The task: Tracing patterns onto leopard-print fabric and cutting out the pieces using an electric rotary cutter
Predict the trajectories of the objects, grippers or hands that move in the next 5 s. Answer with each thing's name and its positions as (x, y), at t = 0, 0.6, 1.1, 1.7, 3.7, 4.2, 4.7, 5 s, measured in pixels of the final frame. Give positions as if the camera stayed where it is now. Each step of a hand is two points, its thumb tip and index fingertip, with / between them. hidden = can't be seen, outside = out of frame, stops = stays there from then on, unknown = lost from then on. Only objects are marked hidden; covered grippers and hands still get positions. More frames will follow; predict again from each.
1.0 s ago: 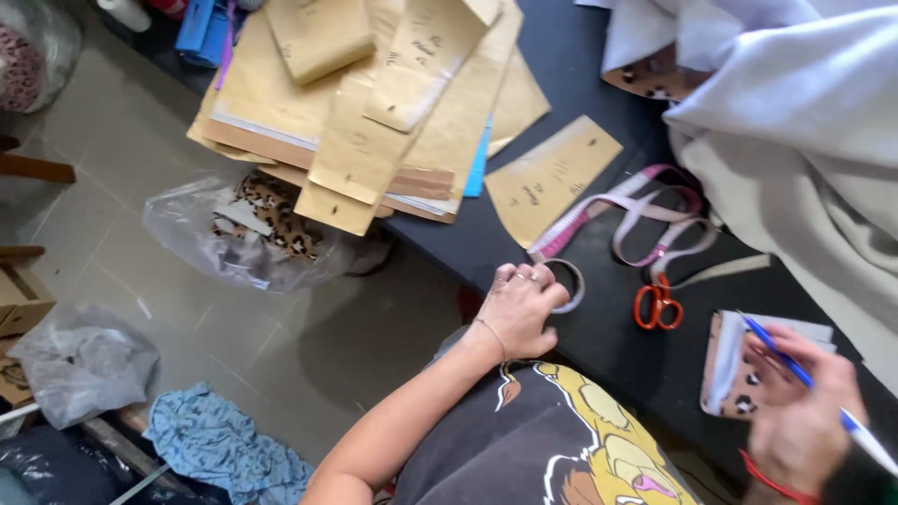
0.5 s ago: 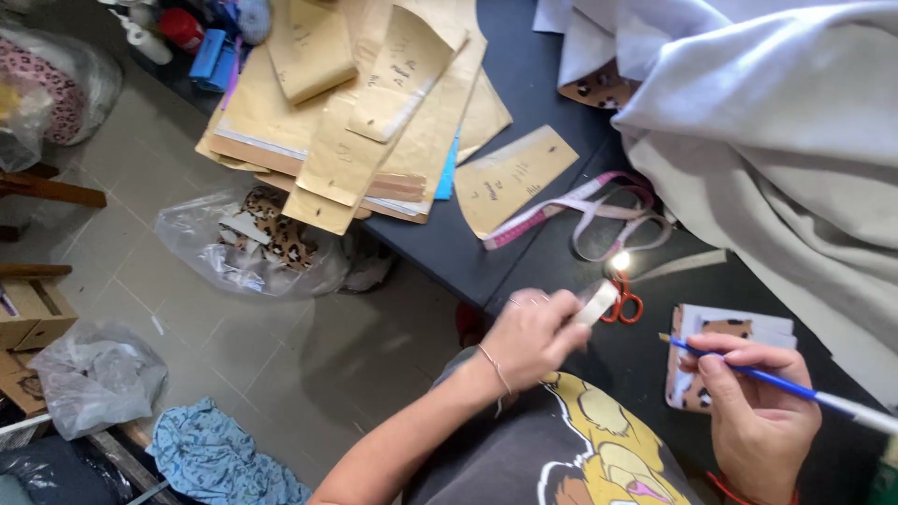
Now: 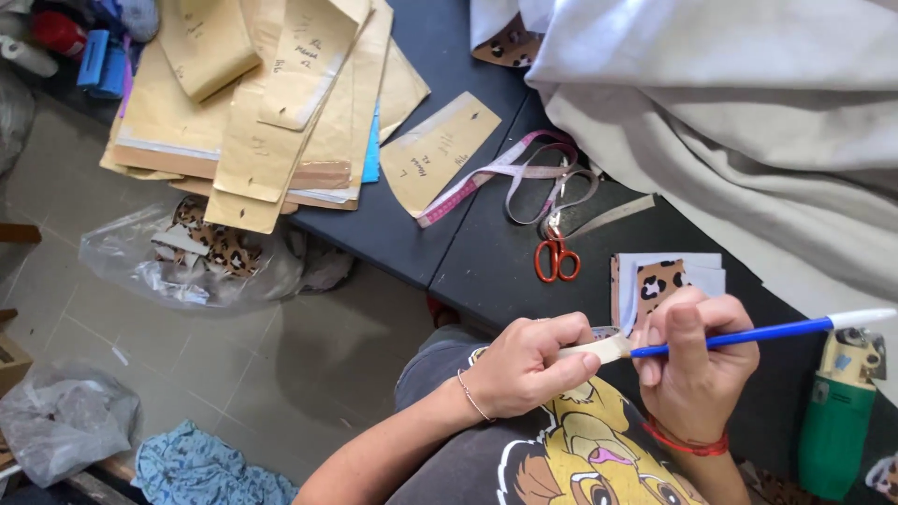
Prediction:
roll of masking tape: (595, 346) (609, 345) (606, 337) (554, 276) (446, 226) (446, 226) (450, 228) (453, 229)
blue pen with white cap: (765, 332) (780, 323) (792, 323) (667, 380) hidden hidden hidden (515, 197)
stack of cut leopard-print fabric pieces: (666, 288) (666, 288) (666, 288) (666, 288) (645, 294) (328, 25) outside outside
left hand: (592, 358)/(569, 365) (616, 357)/(590, 363) (612, 350)/(591, 356) (595, 297)/(605, 288) (649, 302)/(627, 270) outside outside outside
right hand: (682, 307)/(681, 340) (699, 294)/(703, 324) (753, 295)/(732, 314) (621, 307)/(619, 308) (671, 313)/(691, 316) unknown

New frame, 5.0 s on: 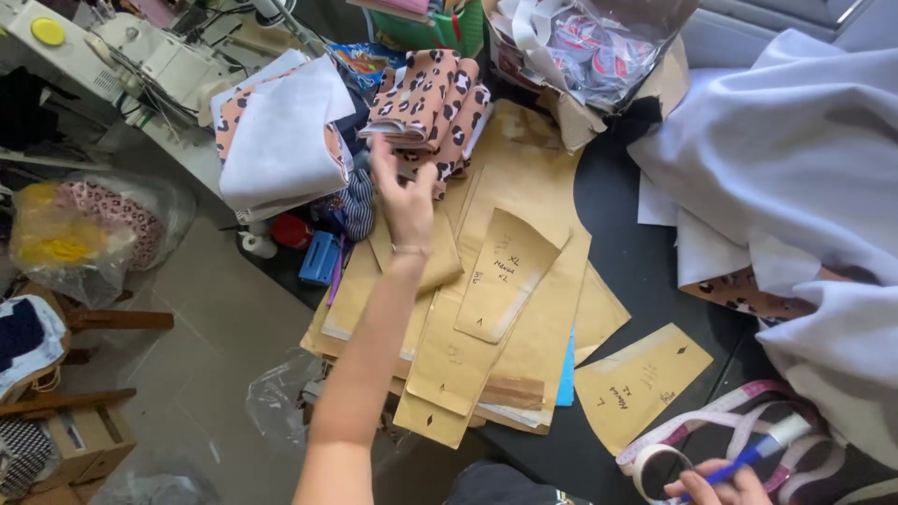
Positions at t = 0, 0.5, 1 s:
blue pen with white cap: (747, 456) (604, 360) (604, 360)
left hand: (429, 168)/(375, 133) (605, 433)/(608, 435) outside
right hand: (687, 474)/(696, 475) (606, 442)/(617, 395) outside

